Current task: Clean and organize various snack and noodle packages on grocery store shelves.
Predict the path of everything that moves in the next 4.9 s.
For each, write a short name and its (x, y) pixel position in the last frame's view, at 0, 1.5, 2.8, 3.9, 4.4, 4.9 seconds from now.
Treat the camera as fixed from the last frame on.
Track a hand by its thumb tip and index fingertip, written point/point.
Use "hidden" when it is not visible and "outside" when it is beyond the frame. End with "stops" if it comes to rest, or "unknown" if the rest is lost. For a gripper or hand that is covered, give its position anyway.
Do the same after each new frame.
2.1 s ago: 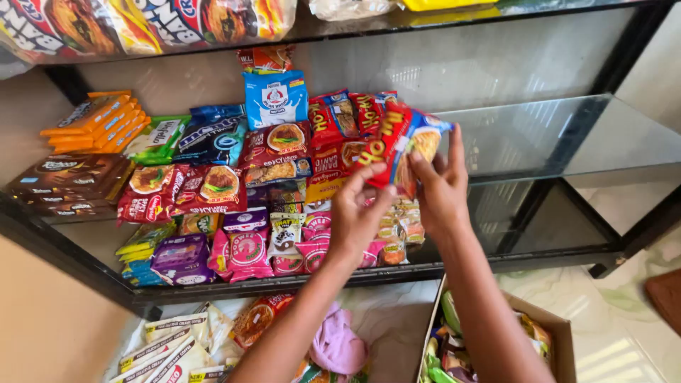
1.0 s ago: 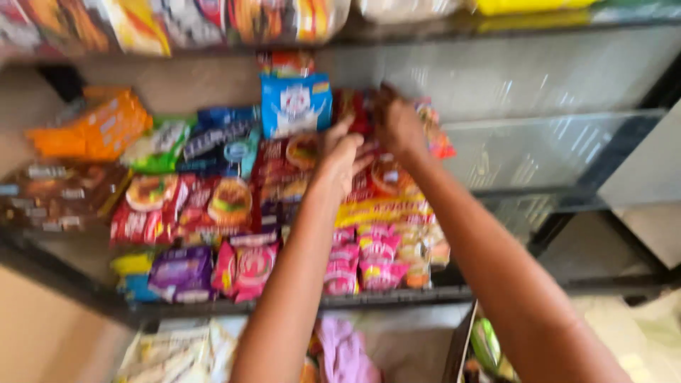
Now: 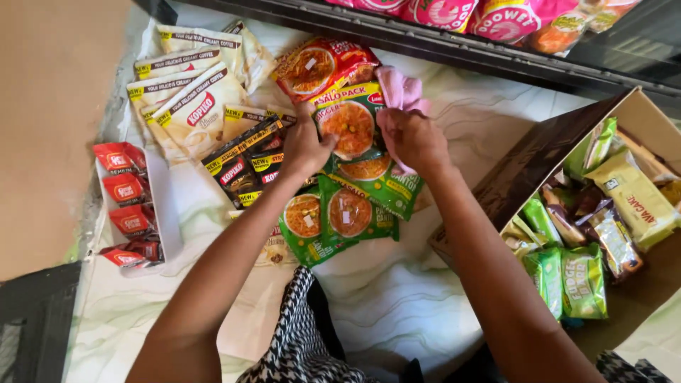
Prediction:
dark green Pancit Canton packet: (349, 122) (326, 120) (337, 162) (466, 63) hidden outside
pink cloth: (400, 101) (353, 131) (401, 117) (409, 169) stops
left hand: (330, 130)/(308, 109) (309, 128)/(324, 126) (294, 147)/(312, 144) (362, 106)/(328, 18) outside outside
right hand: (391, 128)/(390, 108) (333, 160)/(346, 105) (387, 132)/(391, 117) (496, 96)/(510, 23) outside outside

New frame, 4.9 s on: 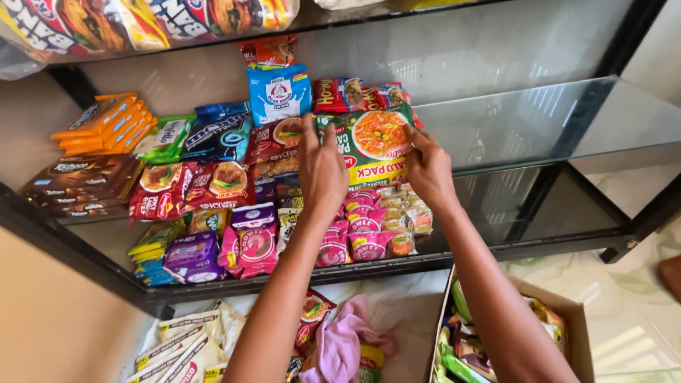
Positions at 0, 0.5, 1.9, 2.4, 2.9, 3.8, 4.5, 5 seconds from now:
pink cloth: (340, 340) (340, 340) (340, 340) (342, 321) (312, 318) (294, 337) (339, 301) (304, 327)
light green and yellow Pancit Canton packet: (369, 362) (369, 362) (369, 362) (339, 370) (294, 357) (271, 375) (288, 359) (275, 381)
left hand: (337, 151)/(328, 124) (367, 151)/(351, 131) (329, 247)/(325, 240) (304, 368)/(301, 346) (281, 375)/(288, 362) (266, 371)/(271, 349) (274, 366)/(274, 351) (263, 373)/(273, 364)
right hand: (410, 146)/(407, 124) (379, 141)/(377, 131) (376, 208)/(363, 212) (338, 316)/(338, 305) (309, 288)/(299, 291) (264, 378)/(273, 321) (322, 309)/(332, 284) (282, 344)/(282, 326)

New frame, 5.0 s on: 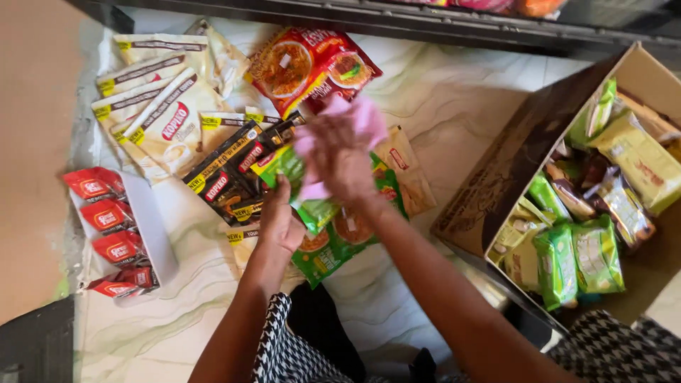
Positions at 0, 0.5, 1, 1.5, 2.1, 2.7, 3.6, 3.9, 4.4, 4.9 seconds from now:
pink cloth: (338, 133) (361, 167) stops
light green and yellow Pancit Canton packet: (298, 186) (317, 145) (374, 146) outside outside outside outside outside outside outside
left hand: (282, 174)/(293, 166) (356, 201)/(324, 149) (341, 184)/(312, 124) outside outside outside outside outside outside outside
right hand: (309, 148)/(309, 125) (347, 146)/(341, 139) (410, 161)/(412, 91) outside outside outside outside outside outside outside

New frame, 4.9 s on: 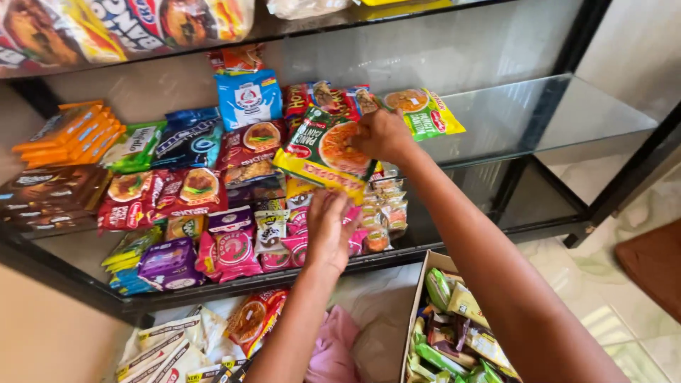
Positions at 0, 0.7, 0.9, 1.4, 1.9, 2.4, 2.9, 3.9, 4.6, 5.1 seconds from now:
dark green Pancit Canton packet: (328, 154) (415, 80) (422, 72) (411, 83) (421, 99) (421, 99) (421, 99) (421, 99) hidden hidden
red and yellow Pancit Canton packet: (301, 187) (301, 187) (301, 187) (301, 187) (342, 162) (331, 178) (353, 156) (396, 87) (405, 95) hidden
left hand: (342, 195)/(337, 190) (394, 117)/(383, 89) (395, 103)/(379, 68) (401, 100)/(394, 94) (320, 166)/(312, 150) (332, 209)/(288, 202) (361, 198)/(325, 162) (412, 90)/(389, 64) (407, 110)/(398, 85) (301, 244)/(298, 240)
right hand: (354, 140)/(365, 129) (443, 91)/(449, 76) (445, 82)/(450, 70) (437, 87)/(444, 70) (370, 144)/(373, 132) (361, 173)/(373, 156) (398, 161)/(409, 128) (439, 74)/(442, 65) (419, 106)/(418, 82) (308, 239)/(295, 232)

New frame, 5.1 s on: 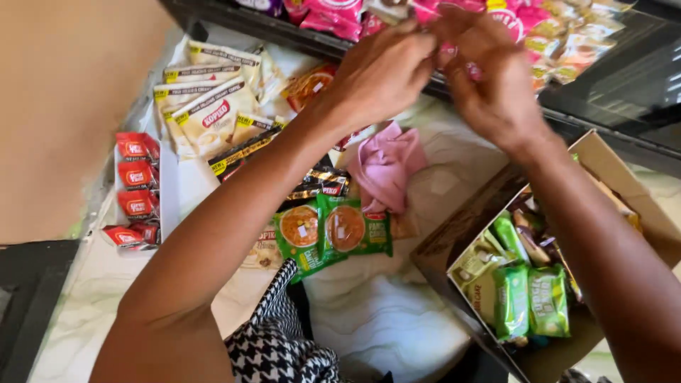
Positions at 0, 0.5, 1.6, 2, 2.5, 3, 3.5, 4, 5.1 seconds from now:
pink cloth: (385, 165) (385, 165) (338, 160) (357, 144) (363, 142) (422, 141) (368, 128) hidden (360, 171)
maroon spicy beef noodle packet: hidden (338, 112) (314, 204) (329, 183) (343, 148) (345, 152) (343, 162) (368, 150) outside
left hand: (425, 62)/(422, 53) (338, 134)/(341, 117) (325, 169)/(332, 160) (319, 182)/(334, 160) (334, 124)/(344, 136) (332, 141)/(335, 137) (354, 165)/(358, 146) (366, 178)/(361, 131) (472, 53)/outside
right hand: (452, 59)/(439, 35) (351, 120)/(342, 92) (326, 172)/(333, 150) (357, 148)/(361, 138) (350, 159)/(362, 137) (411, 138)/(411, 136) (374, 127)/(377, 113) (380, 139)/(376, 132) (525, 68)/(609, 14)

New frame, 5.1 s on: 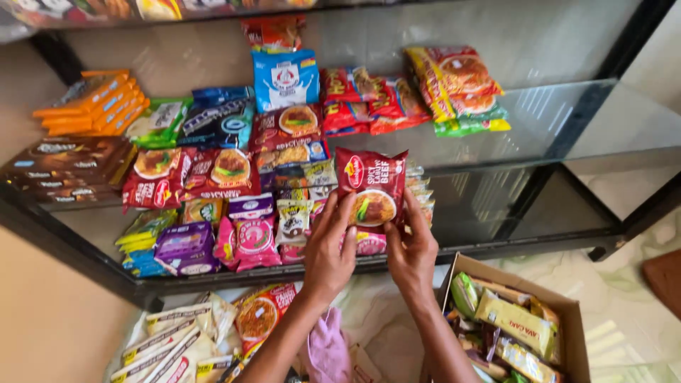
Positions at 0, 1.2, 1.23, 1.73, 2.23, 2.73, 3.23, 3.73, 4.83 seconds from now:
pink cloth: (328, 346) (328, 346) (328, 346) (328, 346) (328, 346) (328, 346) (322, 320) (295, 318) (314, 303)
maroon spicy beef noodle packet: (371, 189) (404, 66) (403, 68) (397, 80) hidden hidden hidden hidden hidden
red and yellow Pancit Canton packet: (264, 315) (264, 315) (264, 315) (264, 315) (264, 315) (267, 278) (271, 283) (280, 324) (303, 327)
left hand: (352, 229)/(350, 193) (393, 109)/(387, 66) (393, 110)/(386, 67) (390, 103)/(388, 70) (344, 205)/(345, 194) (265, 291)/(247, 280) (275, 287)/(263, 276) (292, 319)/(296, 314) (286, 326)/(294, 326)
right hand: (387, 224)/(407, 190) (414, 101)/(425, 63) (413, 101)/(424, 64) (411, 99)/(414, 72) (355, 189)/(345, 180) (302, 281)/(298, 267) (317, 339)/(307, 291) (302, 314)/(300, 292) (305, 316)/(308, 289)

